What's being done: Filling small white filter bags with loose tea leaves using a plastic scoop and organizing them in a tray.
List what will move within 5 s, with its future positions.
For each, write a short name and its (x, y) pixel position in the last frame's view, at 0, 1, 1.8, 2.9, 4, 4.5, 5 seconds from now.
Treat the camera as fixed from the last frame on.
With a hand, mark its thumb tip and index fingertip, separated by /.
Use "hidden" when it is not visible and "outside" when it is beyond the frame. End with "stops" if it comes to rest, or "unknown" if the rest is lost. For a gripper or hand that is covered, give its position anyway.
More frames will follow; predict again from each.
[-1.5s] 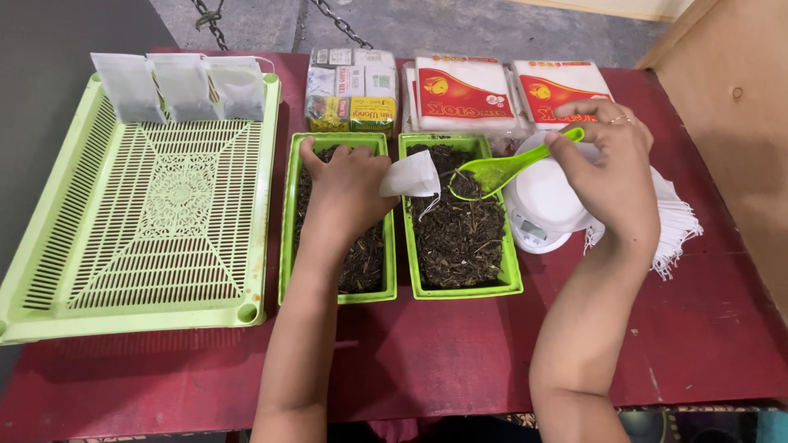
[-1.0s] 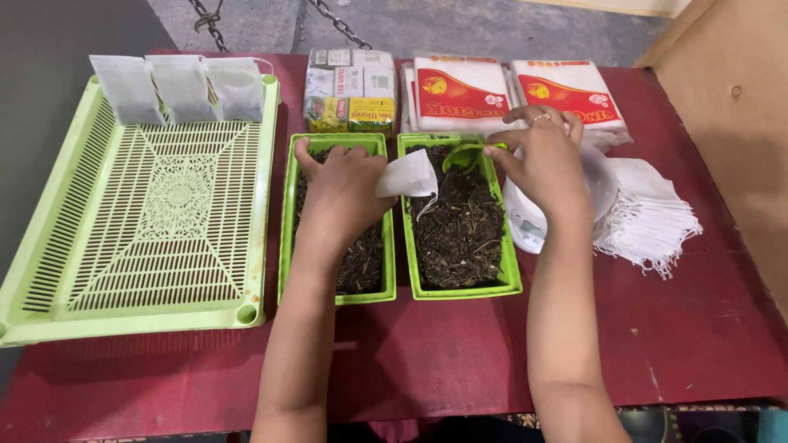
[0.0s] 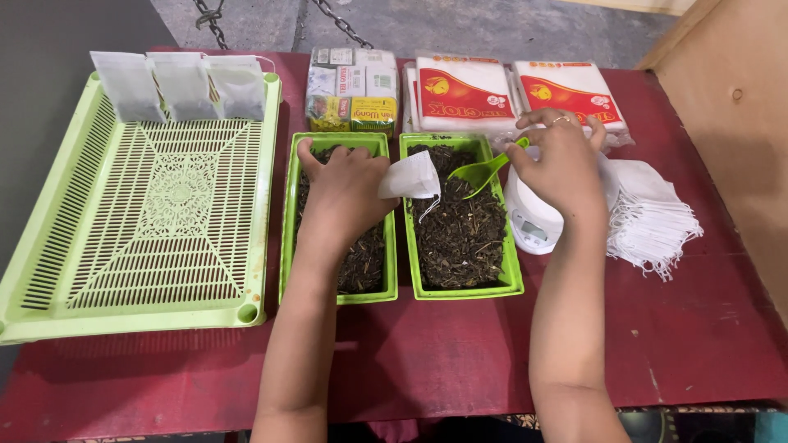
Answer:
white drawstring filter bag: (411, 177) (422, 181) (401, 160) (402, 162) (404, 168) (425, 188) (428, 186)
green plastic scoop: (486, 170) (476, 154) (501, 123) (462, 188) (495, 165) (501, 152) (479, 147)
left hand: (393, 196)/(380, 178) (417, 211)/(398, 191) (400, 193)/(381, 177) (396, 192)/(380, 173) (397, 195)/(380, 177) (417, 216)/(398, 206) (423, 209)/(402, 205)
right hand: (509, 152)/(515, 156) (511, 140)/(509, 146) (555, 120)/(553, 120) (474, 177)/(477, 177) (530, 141)/(527, 150) (550, 122)/(546, 137) (520, 137)/(515, 139)

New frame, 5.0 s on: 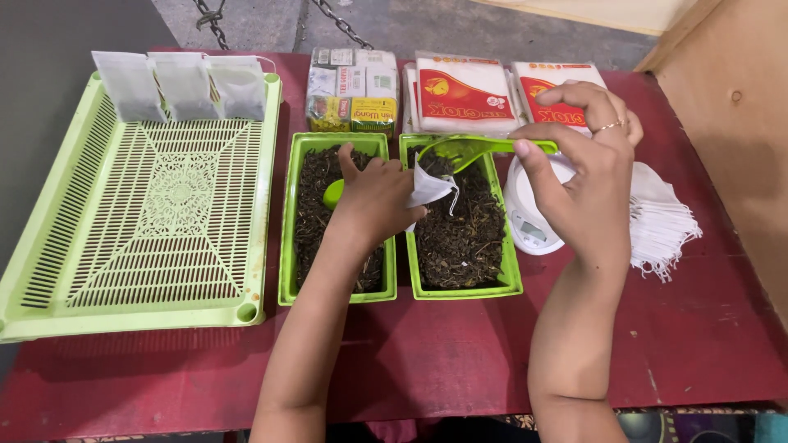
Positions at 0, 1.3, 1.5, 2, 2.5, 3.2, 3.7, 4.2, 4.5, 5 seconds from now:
white drawstring filter bag: (427, 187) (415, 169) (421, 160) (434, 163) (445, 165) (450, 124) (463, 119) (468, 114) (446, 127) (444, 125)
green plastic scoop: (478, 148) (468, 187) stops
left hand: (423, 210)/(401, 205) (406, 198)/(388, 185) (411, 186)/(396, 170) (440, 207)/(410, 136) (446, 202)/(430, 167) (457, 183)/(433, 159) (447, 176)/(438, 169) (428, 168)/(428, 166) (451, 176)/(436, 164) (443, 173)/(429, 168)
right hand: (518, 138)/(514, 141) (491, 162)/(508, 176) (486, 151)/(486, 137) (463, 146)/(463, 141) (485, 140)/(482, 136) (458, 171)/(459, 151) (465, 165)/(467, 150) (460, 169)/(465, 147) (450, 179)/(453, 157) (460, 169)/(467, 160)

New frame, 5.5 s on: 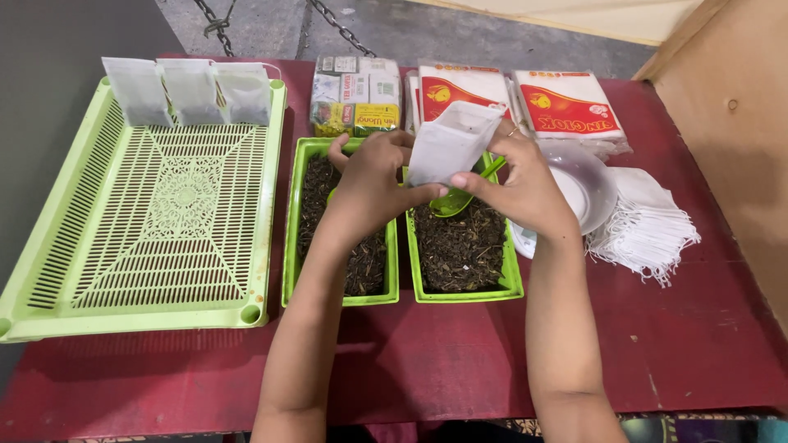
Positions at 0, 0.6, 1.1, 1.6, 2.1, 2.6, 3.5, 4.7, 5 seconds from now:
white drawstring filter bag: (451, 145) (458, 156) (456, 167) (458, 174) (430, 182) (447, 184) (441, 187) (437, 167) (438, 168)
left hand: (442, 192)/(426, 167) (441, 166)/(433, 157) (434, 182)/(429, 172) (449, 170)/(441, 164) (418, 166)/(422, 158) (433, 176)/(430, 146) (432, 172)/(433, 164) (420, 201)/(404, 172) (419, 199)/(404, 175)
right hand: (448, 178)/(451, 153) (444, 183)/(442, 153) (457, 172)/(462, 158) (440, 178)/(469, 170) (488, 143)/(489, 140) (459, 174)/(465, 165) (455, 171)/(453, 160) (499, 160)/(509, 153) (490, 162)/(496, 160)

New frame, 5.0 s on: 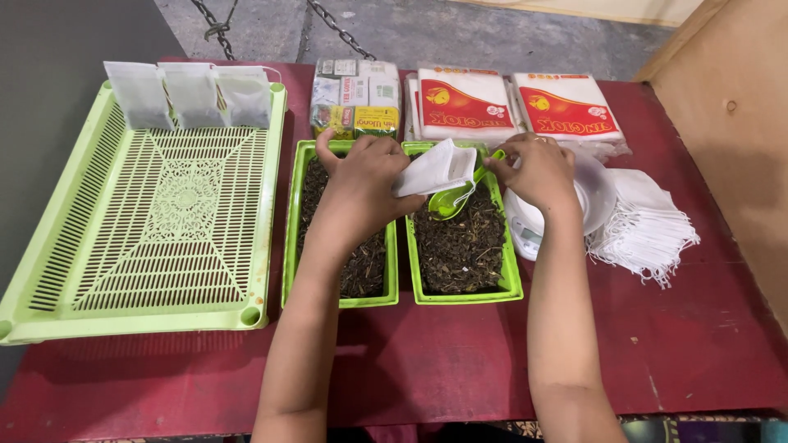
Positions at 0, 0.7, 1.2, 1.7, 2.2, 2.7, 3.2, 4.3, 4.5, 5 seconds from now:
white drawstring filter bag: (437, 170) (434, 170) (434, 172) (432, 176) (421, 182) (433, 176) (419, 154) (435, 151) (435, 157) (443, 158)
green plastic scoop: (461, 194) (469, 186) (475, 180) (486, 169) (513, 154) (485, 147) (505, 129) (460, 192) stops
left hand: (417, 201)/(403, 177) (415, 202)/(402, 177) (417, 203)/(403, 180) (415, 207)/(399, 184) (409, 213)/(381, 201) (435, 214)/(398, 205) (417, 193)/(385, 190) (434, 192)/(406, 167) (442, 202)/(407, 152) (436, 188)/(429, 161)
right hand: (489, 164)/(495, 161) (474, 173)/(472, 163) (487, 159)/(493, 160) (511, 148)/(516, 152) (567, 124)/(569, 141) (530, 154)/(525, 140) (546, 108)/(549, 113) (447, 169)/(447, 160) (458, 161)/(463, 164) (474, 148)/(483, 149)

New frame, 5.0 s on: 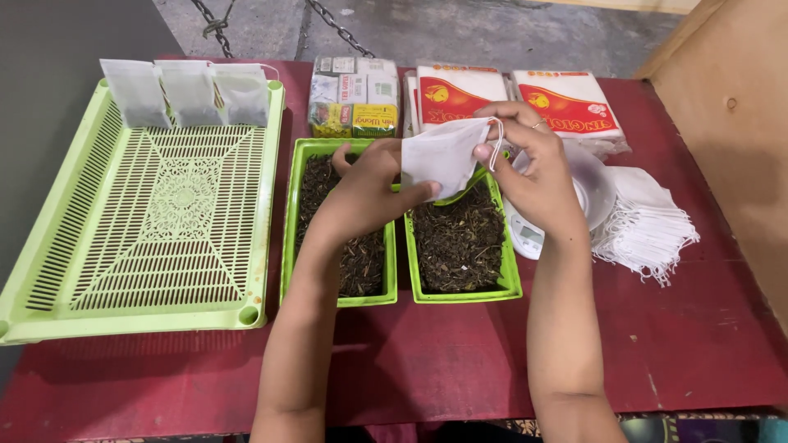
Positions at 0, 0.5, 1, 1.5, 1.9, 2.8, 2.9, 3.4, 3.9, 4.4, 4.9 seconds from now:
white drawstring filter bag: (442, 156) (434, 141) (441, 125) (455, 122) (435, 132) (467, 148) (463, 148) (450, 147) (443, 144) (443, 142) (491, 129)
left hand: (435, 186)/(428, 159) (442, 173)/(427, 154) (446, 176)/(434, 168) (424, 171)/(431, 165) (441, 173)/(425, 165) (440, 198)/(432, 176) (453, 185)/(439, 170) (426, 150)/(417, 159) (416, 147)/(408, 155) (411, 147)/(405, 149) (465, 138)/(456, 134)
right hand: (472, 146)/(482, 147) (447, 171)/(455, 159) (444, 175)/(447, 156) (443, 166)/(449, 146) (442, 180)/(441, 158) (441, 173)/(450, 123) (441, 173)/(447, 131) (445, 166)/(446, 150) (465, 160)/(472, 154) (472, 152)/(480, 151) (519, 140)/(525, 135)

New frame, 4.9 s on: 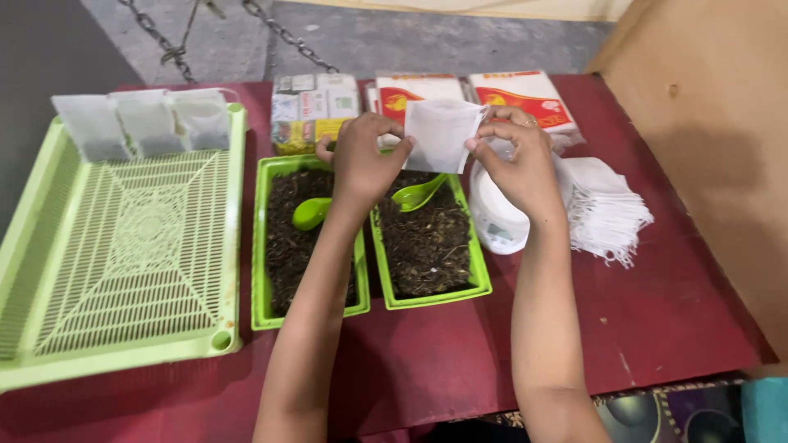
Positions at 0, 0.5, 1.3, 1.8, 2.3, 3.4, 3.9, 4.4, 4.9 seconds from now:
white drawstring filter bag: (441, 137) (553, 131) (529, 146) (524, 147) (524, 146) (526, 137) (352, 97) (193, 128) (190, 138)
left hand: (416, 148)/(407, 144) (526, 133)/(525, 130) (497, 141)/(497, 133) (499, 133)/(492, 127) (511, 131)/(497, 132) (500, 133)/(496, 127) (318, 96)/(321, 95) (154, 131)/(158, 123) (152, 139)/(163, 136)
right hand: (470, 145)/(475, 140) (572, 146)/(575, 144) (553, 160)/(553, 155) (579, 153)/(583, 135) (555, 155)/(557, 145) (556, 140)/(561, 135) (381, 92)/(381, 88) (221, 117)/(219, 116) (212, 130)/(214, 131)

